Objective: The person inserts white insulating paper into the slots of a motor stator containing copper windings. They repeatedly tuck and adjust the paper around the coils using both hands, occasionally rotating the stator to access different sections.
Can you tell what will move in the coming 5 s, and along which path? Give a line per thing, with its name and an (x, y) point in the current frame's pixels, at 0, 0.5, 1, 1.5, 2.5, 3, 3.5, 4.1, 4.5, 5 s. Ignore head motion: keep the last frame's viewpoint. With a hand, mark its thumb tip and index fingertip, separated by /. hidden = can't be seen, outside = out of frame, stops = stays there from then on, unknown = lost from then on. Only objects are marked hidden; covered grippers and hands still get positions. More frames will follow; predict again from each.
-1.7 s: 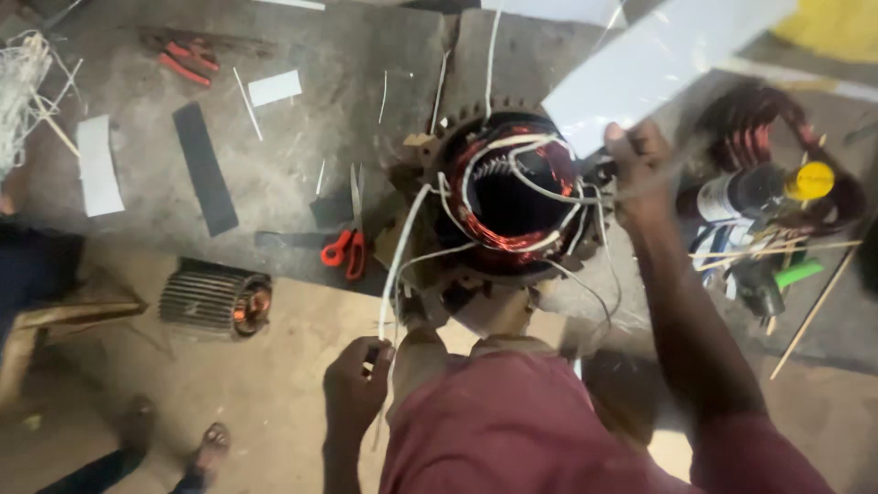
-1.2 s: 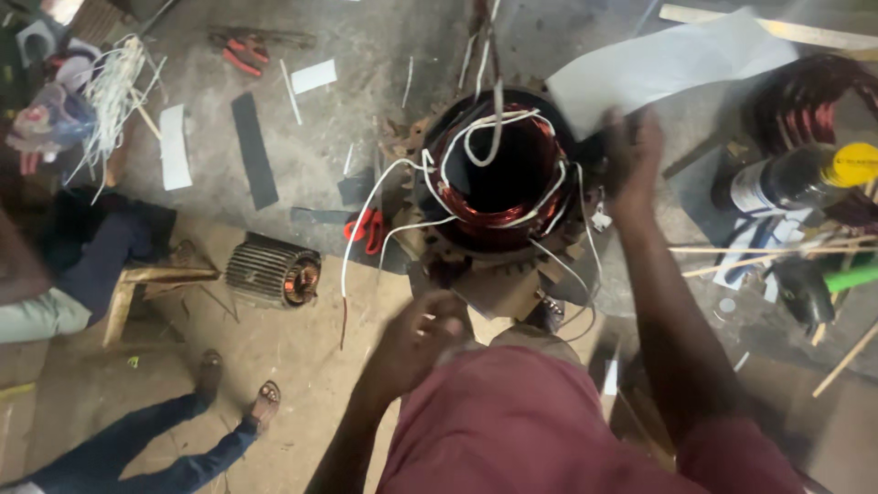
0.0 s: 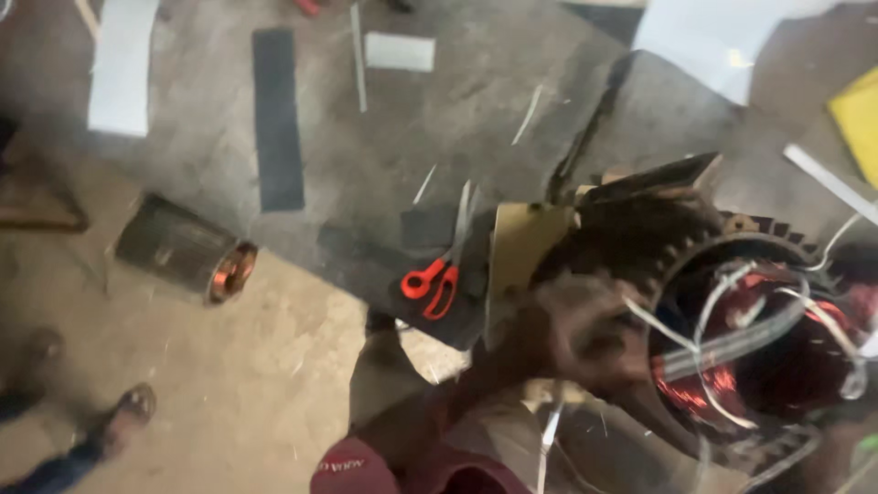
white insulating paper sheet: hidden (723, 453) outside outside (543, 255) (607, 224) (684, 418) (648, 343) (651, 333) (545, 298)
motor stator with copper windings: (727, 343) (679, 304) (707, 311) (707, 311) (703, 317) (691, 319) (709, 306) (688, 312) stops
left hand: (628, 364)/(629, 290) (751, 120)/(756, 117) outside outside (557, 211)/(574, 186) (583, 225)/(592, 195) (695, 387)/(695, 335) (691, 323)/(729, 291) (718, 312)/(732, 285) (637, 353)/(630, 351)
right hand: (837, 362)/(857, 375) (663, 440)/(678, 470) outside outside (693, 369)/(742, 350) (718, 351)/(759, 335) (739, 338)/(768, 322) (707, 363)/(733, 342) (710, 340)/(737, 325) (712, 352)/(739, 327)

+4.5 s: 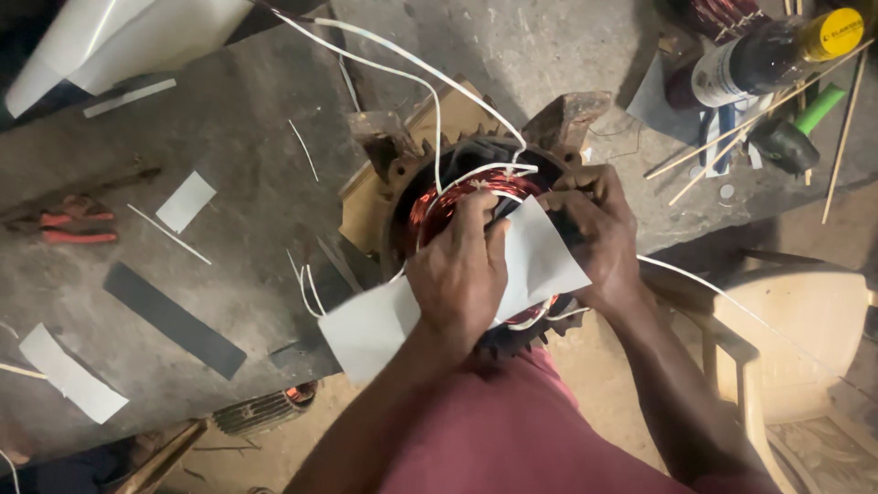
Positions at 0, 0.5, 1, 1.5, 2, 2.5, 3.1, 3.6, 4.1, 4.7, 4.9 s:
white insulating paper sheet: (460, 295) (415, 291) (411, 281) (356, 361) (314, 356) (598, 430) (731, 284) (661, 319) (608, 240) (609, 242) (558, 289)
motor stator with copper windings: (487, 240) (486, 237) (488, 240) (491, 234) (494, 235) (494, 235) (492, 242) (498, 237) (500, 226) (484, 227) (497, 250)
left hand: (506, 221)/(491, 198) (517, 265)/(516, 263) (498, 234)/(511, 244) (405, 324)/(383, 299) (282, 343)/(275, 338) (375, 362)/(351, 311) (451, 215)/(456, 176) (458, 191)/(465, 166) (482, 182)/(481, 148) (436, 191)/(427, 141) (453, 297)/(398, 203)
right hand: (536, 230)/(546, 200) (549, 235)/(548, 202) (568, 248)/(559, 221) (540, 256)/(542, 236) (603, 329)/(600, 295) (539, 358)/(550, 332) (679, 244)/(675, 230) (610, 199)/(599, 169) (637, 143)/(628, 121) (614, 175)/(614, 126) (573, 229)/(559, 192)

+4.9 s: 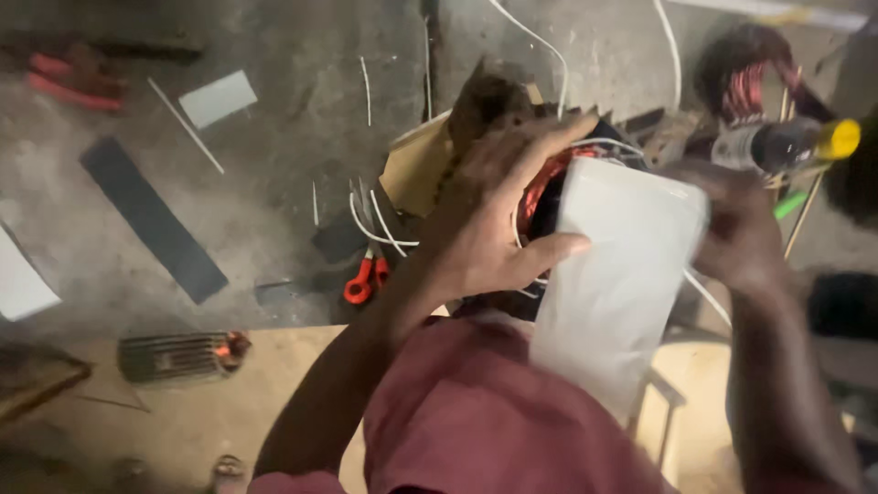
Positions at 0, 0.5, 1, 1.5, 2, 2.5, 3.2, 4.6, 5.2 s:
white insulating paper sheet: (617, 274) (483, 180) (561, 222) (485, 108) (506, 64) (530, 74) (567, 120) (428, 49) (452, 200)
motor stator with copper windings: (549, 206) (549, 206) (549, 206) (555, 228) (554, 223) (545, 221) (534, 223) (532, 227) (572, 222)
left hand: (569, 241)/(566, 137) (551, 219)/(628, 45) (617, 119)/(578, 104) (613, 156)/(611, 157) (586, 166)/(591, 159) (581, 190)/(588, 172) (577, 212)/(582, 190) (576, 152)/(565, 156) (445, 194)/(454, 166)
right hand: (651, 224)/(645, 190) (546, 129)/(546, 138) (622, 168)/(642, 143) (628, 246)/(646, 228) (568, 268)/(594, 233) (556, 279)/(575, 246) (549, 289)/(561, 262) (564, 266)/(576, 238) (633, 227)/(647, 210)

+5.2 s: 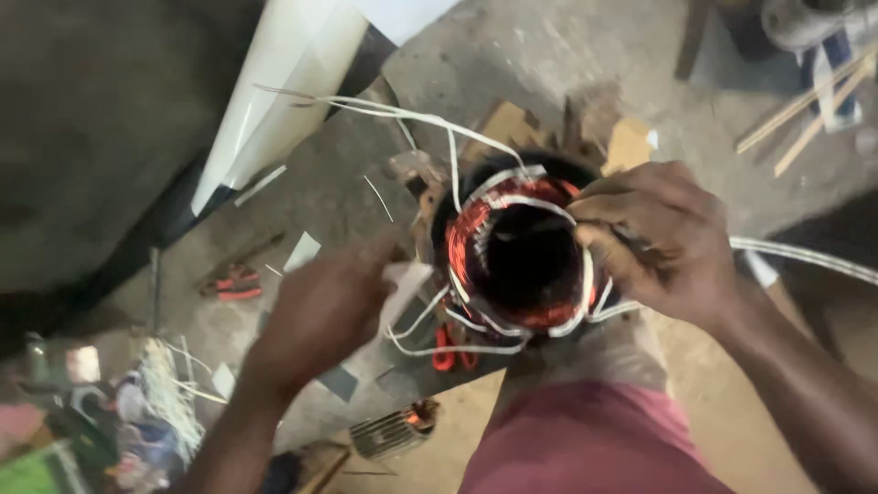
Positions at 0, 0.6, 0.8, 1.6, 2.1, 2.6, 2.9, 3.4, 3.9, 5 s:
white insulating paper sheet: (402, 288) (412, 300) (425, 314) (289, 327) (317, 303) (330, 302) (474, 243) (352, 324) (295, 296) (321, 273)
motor stator with copper windings: (528, 247) (514, 243) (541, 251) (484, 206) (508, 209) (503, 204) (501, 206) (502, 207) (536, 244) (520, 248)
left hand: (390, 289)/(391, 260) (396, 291)/(389, 293) (416, 285)/(417, 279) (449, 257)/(430, 259) (464, 256)/(457, 249) (476, 235)/(474, 230) (475, 266)/(465, 253) (488, 255)/(476, 248) (501, 208)/(512, 205) (421, 175)/(430, 152)
right hand: (574, 233)/(577, 209) (527, 225)/(518, 202) (534, 198)/(520, 166) (513, 233)/(498, 197) (539, 258)/(528, 232) (525, 254)/(519, 231) (527, 248)/(518, 229) (527, 254)/(514, 227) (608, 286)/(632, 242) (584, 285)/(601, 250)

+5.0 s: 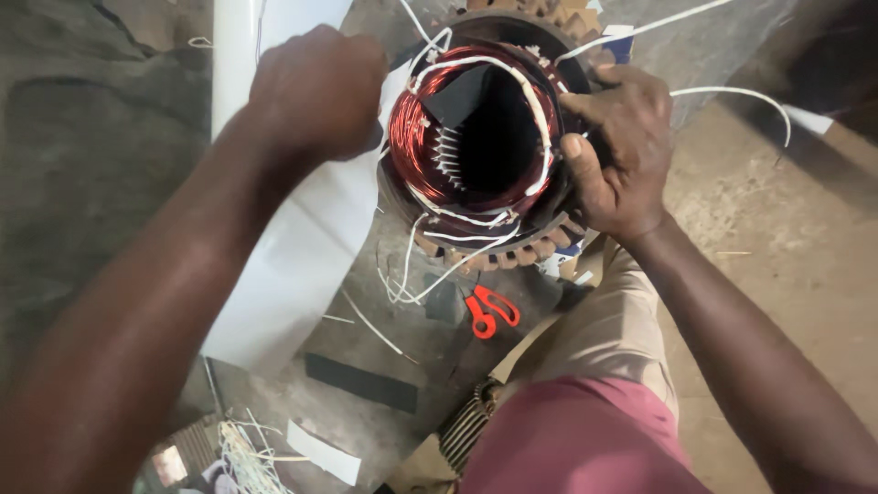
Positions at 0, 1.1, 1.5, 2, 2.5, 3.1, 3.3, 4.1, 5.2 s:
white insulating paper sheet: (302, 254) (318, 256) (311, 225) (296, 222) (290, 246) (309, 220) (291, 263) (410, 299) (386, 367)
motor stator with copper windings: (483, 137) (489, 138) (481, 141) (483, 142) (481, 137) (477, 144) (478, 143) (500, 130) (492, 135)
left hand: (358, 114)/(359, 90) (359, 114)/(346, 84) (373, 86)/(370, 65) (378, 92)/(358, 56) (326, 132)/(311, 113) (382, 99)/(374, 92) (355, 131)/(347, 127) (380, 195)/(394, 196) (480, 225)/(468, 220)
right hand: (566, 141)/(570, 99) (552, 138)/(561, 98) (550, 141)/(561, 105) (540, 144)/(546, 105) (534, 150)/(542, 114) (540, 162)/(550, 124) (538, 162)/(549, 122) (594, 127)/(598, 88) (478, 87)/(451, 84)

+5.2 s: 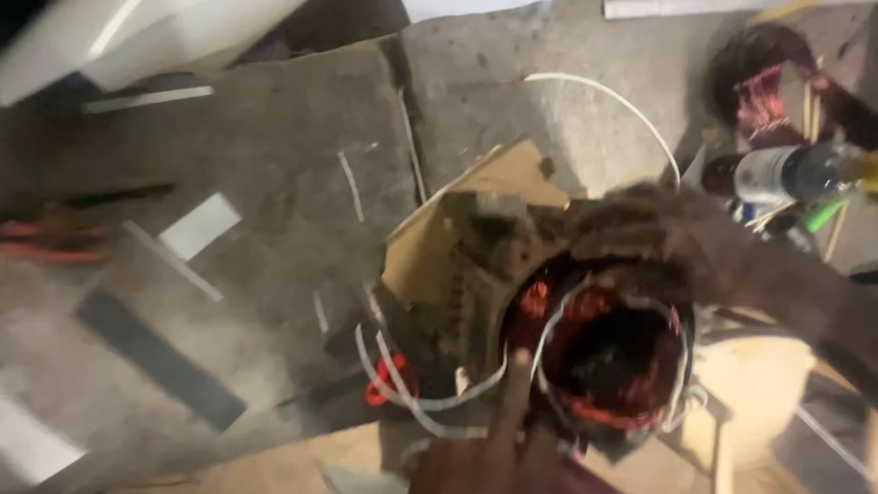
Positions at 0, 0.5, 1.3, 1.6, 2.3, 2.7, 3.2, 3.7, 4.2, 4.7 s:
white insulating paper sheet: (364, 480) (364, 417) (365, 316) (382, 340) (412, 355) (410, 357) (397, 367) (482, 432) (409, 318) (427, 420)
motor stator with copper windings: (583, 329) (578, 331) (578, 299) (581, 308) (597, 325) (587, 320) (588, 323) (565, 318) (573, 304) (572, 295)
left hand: (560, 420)/(533, 390) (532, 386)/(511, 364) (544, 310)/(540, 270) (529, 318)/(521, 324) (555, 295)/(551, 292) (562, 314)/(550, 289) (556, 328)/(525, 330) (606, 423)/(579, 407) (584, 366)/(574, 275) (628, 365)/(619, 327)
right hand: (601, 288)/(576, 254) (656, 333)/(612, 266) (652, 327)/(633, 269) (668, 326)/(658, 293) (612, 302)/(637, 274) (600, 258)/(605, 253) (602, 284)/(630, 260) (605, 270)/(612, 253) (639, 294)/(624, 239) (639, 305)/(622, 265)

